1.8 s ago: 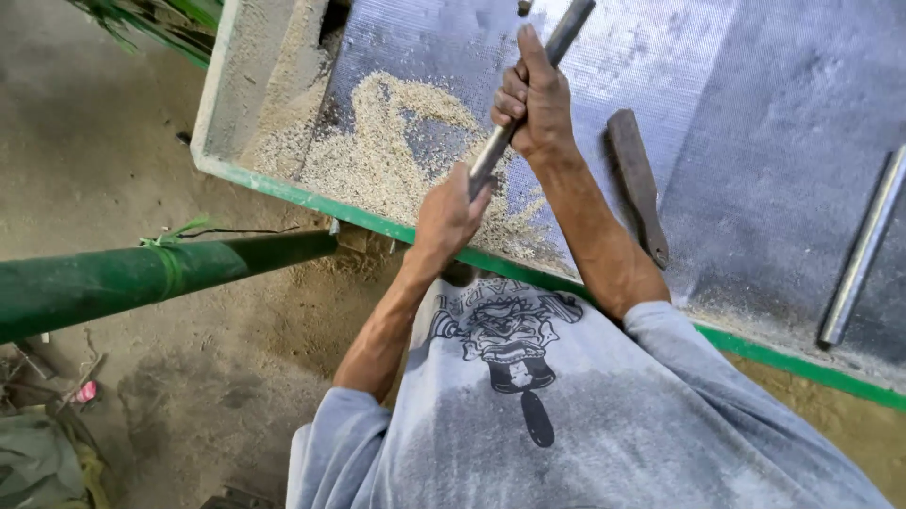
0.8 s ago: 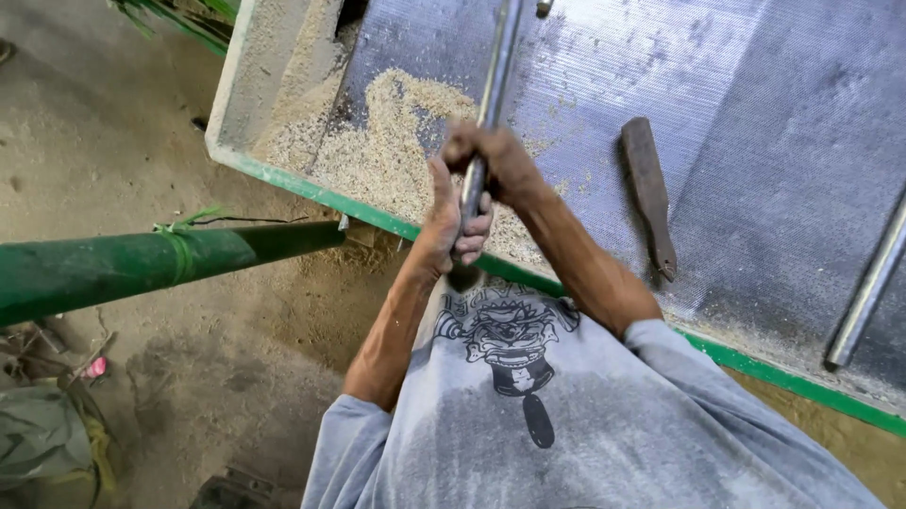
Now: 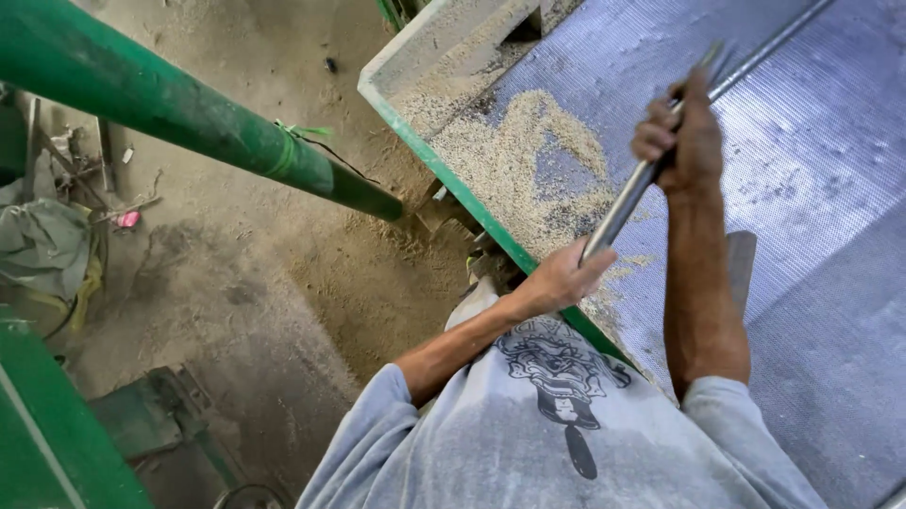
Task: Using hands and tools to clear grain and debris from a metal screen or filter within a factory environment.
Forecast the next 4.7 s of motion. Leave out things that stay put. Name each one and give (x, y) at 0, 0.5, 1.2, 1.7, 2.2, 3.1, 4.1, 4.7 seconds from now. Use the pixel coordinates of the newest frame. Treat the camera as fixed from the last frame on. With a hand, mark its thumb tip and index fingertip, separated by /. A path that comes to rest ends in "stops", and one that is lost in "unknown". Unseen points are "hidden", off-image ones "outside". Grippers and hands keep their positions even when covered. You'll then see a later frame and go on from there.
short steel rod: (633, 191) (645, 172) (628, 173) (619, 173) (608, 164) (613, 172) (643, 184) (641, 188)
wooden hand brush: (739, 271) (744, 289) (750, 307) (629, 307) (672, 318) (698, 346) (643, 258) (745, 296)
left hand: (604, 248)/(601, 263) (668, 189)/(651, 199) (631, 170)/(623, 201) (625, 167)/(616, 197) (618, 152)/(607, 183) (626, 157)/(614, 186) (657, 171)/(641, 200) (653, 178)/(638, 208)
right hand: (711, 74)/(674, 96) (762, 100)/(722, 131) (717, 337)/(747, 319) (610, 319)/(611, 292) (680, 349)/(674, 319) (713, 366)/(693, 338) (635, 279)/(630, 247) (723, 325)/(756, 307)

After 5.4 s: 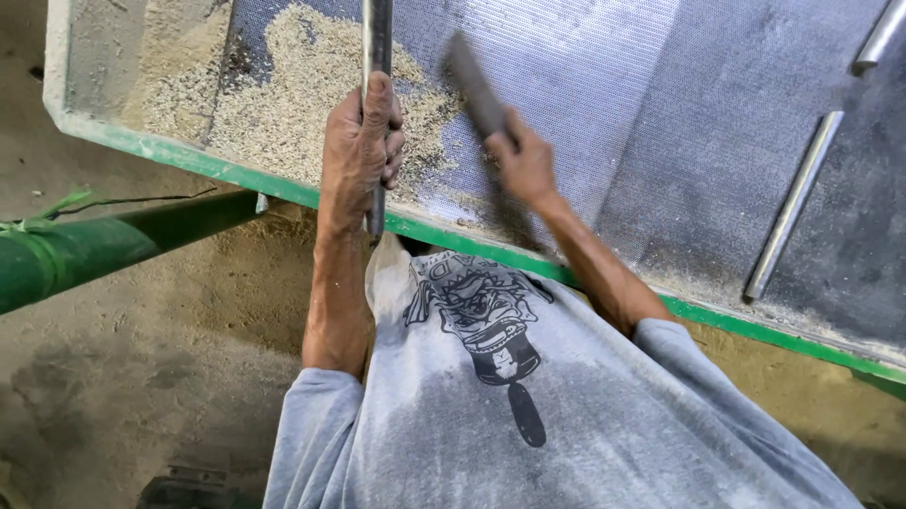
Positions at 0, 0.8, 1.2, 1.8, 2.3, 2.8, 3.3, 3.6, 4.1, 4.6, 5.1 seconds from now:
short steel rod: (377, 99) (369, 104) (355, 101) (364, 103) (364, 109) (344, 118) (347, 129) (352, 136) (360, 158) (368, 158) (382, 162)
wooden hand brush: (486, 110) (481, 64) outside (551, 51) (436, 56) (505, 58) (490, 127) (594, 151) (404, 80) (503, 144) (523, 148)
left hand: (376, 89)/(397, 124) (365, 95)/(386, 131) (353, 99)/(376, 133) (365, 96)/(384, 134) (361, 107)/(382, 143) (329, 117)/(358, 149) (335, 123)/(364, 155) (340, 130)/(365, 161) (330, 151)/(358, 181) (333, 146)/(362, 177) (351, 156)/(376, 181)
right hand: (492, 136)/(508, 98) (486, 87)/(501, 61) outside (549, 83)/(570, 48) (450, 89)/(463, 55) (519, 97)/(529, 55) (509, 160)/(509, 125) (612, 168)/(601, 135) (431, 86)/(410, 64) (520, 148)/(500, 128) (536, 161)/(519, 130)

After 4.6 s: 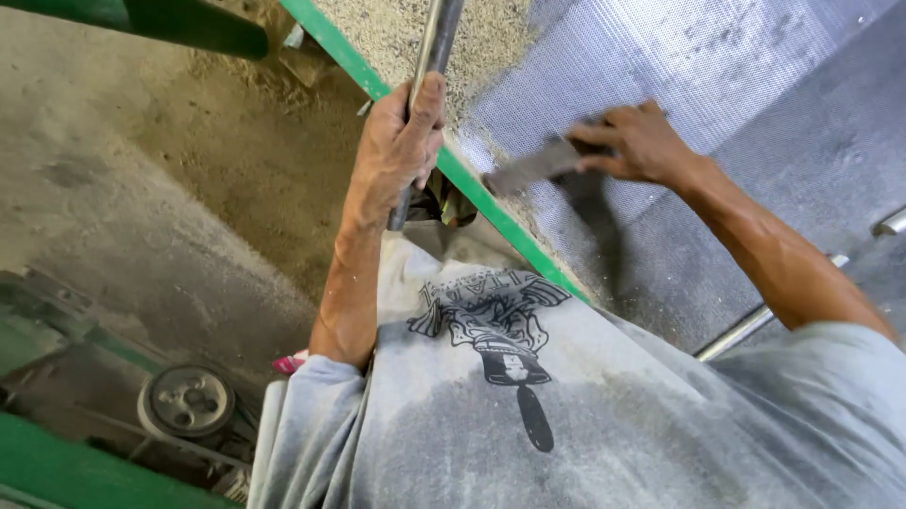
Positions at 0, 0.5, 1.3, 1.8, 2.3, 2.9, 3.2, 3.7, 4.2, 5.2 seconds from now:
short steel rod: (426, 96) (440, 112) (519, 125) (636, 153) (689, 227) (680, 215) (678, 220) (654, 186) stops
wooden hand brush: (559, 156) (577, 171) (438, 108) (491, 175) (491, 175) (491, 175) (491, 175) (491, 175) (530, 154) (451, 61)
left hand: (433, 91)/(436, 132) (444, 111)/(446, 143) (574, 153)/(551, 182) (694, 207)/(642, 204) (708, 257)/(690, 228) (693, 226)/(707, 208) (698, 228)/(716, 223) (641, 136)/(640, 134) (405, 106)/(409, 94) (380, 114)/(389, 98)
right hand: (580, 173)/(569, 142) (588, 194)/(588, 156) (471, 183)/(478, 184) (621, 234)/(614, 230) (719, 255)/(742, 238) (712, 247)/(734, 241) (714, 250)/(728, 247) (580, 233)/(599, 215) (535, 206)/(552, 193) (460, 113)/(476, 110)

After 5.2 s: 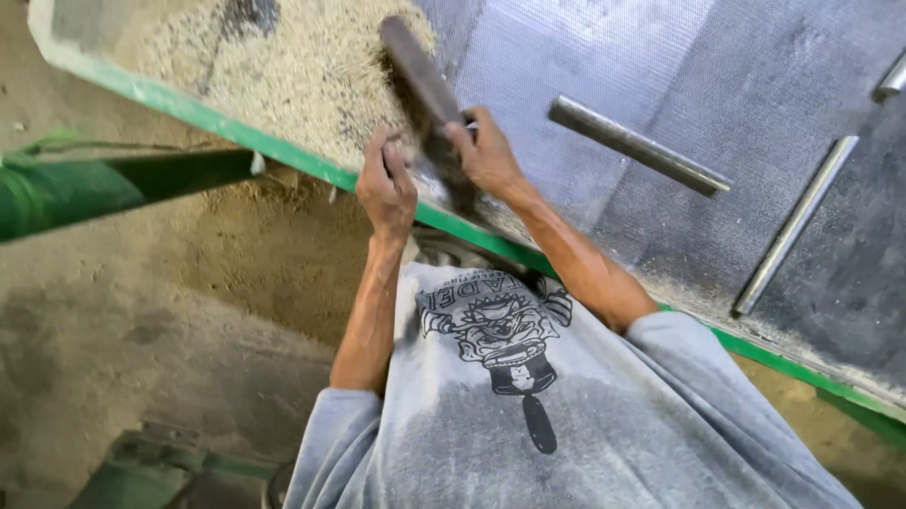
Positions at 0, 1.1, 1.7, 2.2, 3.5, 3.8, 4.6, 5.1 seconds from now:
wooden hand brush: (432, 88) outside outside outside (388, 19) (477, 10) (497, 92) (506, 78)
left hand: (389, 148)/(392, 134) (288, 58)/(292, 46) (280, 41)/(283, 29) (283, 32)/(286, 22) (353, 41)/outside (450, 10)/outside (463, 121)/(463, 89) (488, 123)/(478, 94)
right hand: (455, 128)/(468, 121) outside outside outside (408, 41)/(422, 36) (474, 51)/(490, 25) (503, 110)/(481, 74) (526, 86)/(496, 63)

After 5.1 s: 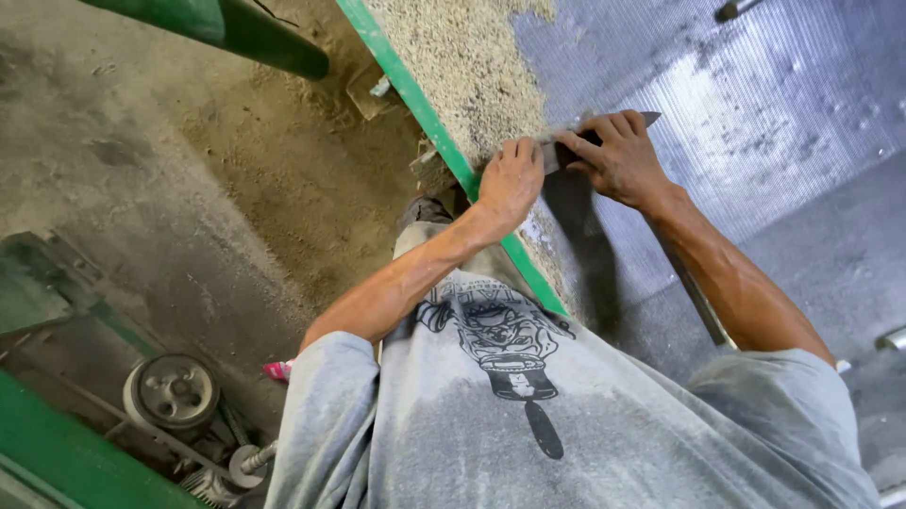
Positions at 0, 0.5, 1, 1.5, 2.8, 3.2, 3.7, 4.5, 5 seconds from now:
wooden hand brush: (559, 151) (531, 58) outside outside (511, 127) (437, 26) (480, 63) (466, 78) (486, 31)
left hand: (522, 178)/(529, 150) (492, 100)/(495, 62) (444, 19)/outside unknown
right hand: (571, 170)/(559, 136) (541, 79)/(524, 43) outside outside (499, 133)/(503, 108) (426, 35)/(433, 36) (479, 79)/(479, 45) (454, 87)/(461, 68) (480, 55)/(481, 12)

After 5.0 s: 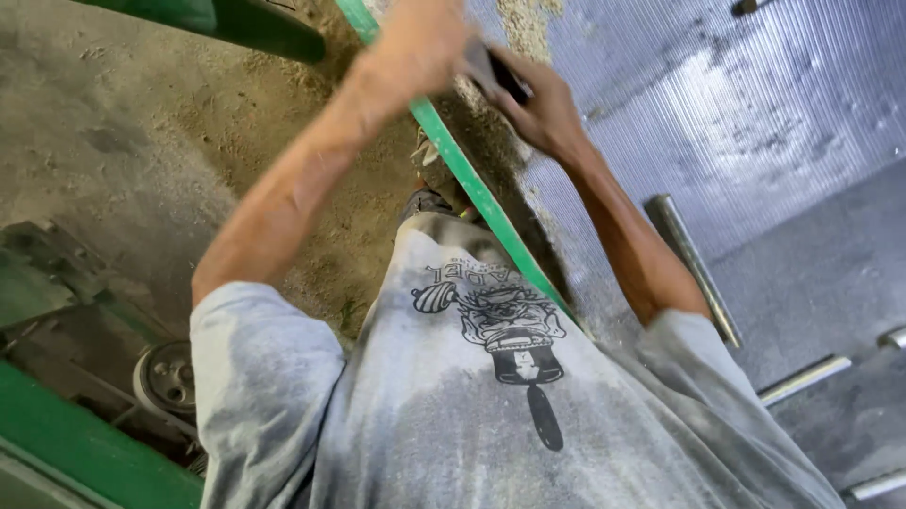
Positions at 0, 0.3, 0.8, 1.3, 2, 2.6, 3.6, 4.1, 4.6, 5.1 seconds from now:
wooden hand brush: (493, 71) (601, 273) (513, 132) outside (529, 97) (496, 46) (540, 26) (546, 56) outside outside
left hand: (460, 79)/(467, 70) (572, 257)/(578, 242) (484, 125)/(491, 110) outside (494, 100)/(508, 66) (446, 74)/(459, 27) (499, 38)/(507, 8) (490, 71)/(502, 40) outside unknown
right hand: (486, 95)/(487, 51) (589, 285)/(594, 251) (514, 155)/(502, 113) (423, 5)/outside (531, 118)/(534, 74) (495, 72)/(495, 26) (549, 48)/outside (549, 83)/(542, 32) outside outside

